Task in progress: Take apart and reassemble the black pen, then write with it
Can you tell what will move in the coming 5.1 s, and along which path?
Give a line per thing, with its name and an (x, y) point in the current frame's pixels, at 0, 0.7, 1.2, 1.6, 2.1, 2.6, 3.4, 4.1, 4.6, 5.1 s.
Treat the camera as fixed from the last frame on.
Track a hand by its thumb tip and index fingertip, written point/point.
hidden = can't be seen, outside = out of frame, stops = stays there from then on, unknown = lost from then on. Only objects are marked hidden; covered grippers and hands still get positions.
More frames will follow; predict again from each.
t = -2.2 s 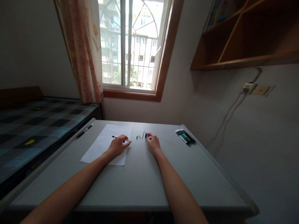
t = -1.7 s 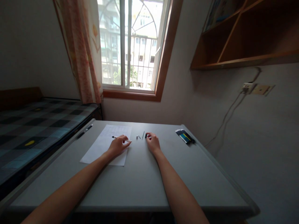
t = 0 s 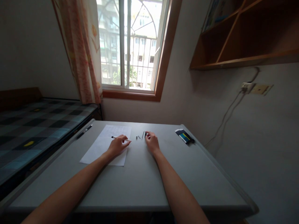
right hand: (147, 136)/(145, 133) (135, 145)/(132, 144) (135, 145)/(133, 145) (135, 145)/(133, 145) (134, 144)/(131, 144) (134, 146)/(132, 144) (135, 145)/(133, 143) (135, 145)/(134, 144) stops

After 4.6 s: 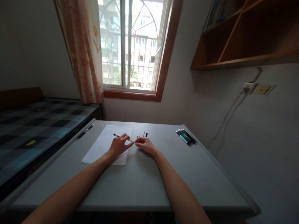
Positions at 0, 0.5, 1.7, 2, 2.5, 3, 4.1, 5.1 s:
small clear pen tip cone: (135, 142) (135, 143) (137, 139) (147, 131) (150, 132) (151, 135) (151, 136) (150, 139)
right hand: (136, 144)/(135, 143) (136, 144)/(135, 144) (137, 140)/(137, 140) (148, 131)/(148, 129) (152, 130)/(152, 129) (151, 135)/(150, 135) (152, 137)/(149, 137) (153, 139)/(152, 139)

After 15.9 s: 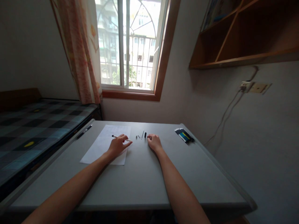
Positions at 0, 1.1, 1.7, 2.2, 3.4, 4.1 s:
left hand: (131, 142)/(127, 142) (131, 142)/(127, 142) (130, 140)/(128, 141) (129, 139)/(129, 138) (129, 139)/(132, 137) (128, 139)/(131, 135)
right hand: (149, 138)/(146, 138) (150, 135)/(148, 136) (144, 136)/(142, 138) (138, 142)/(133, 141) (135, 139)/(135, 140) (137, 138)/(136, 139)

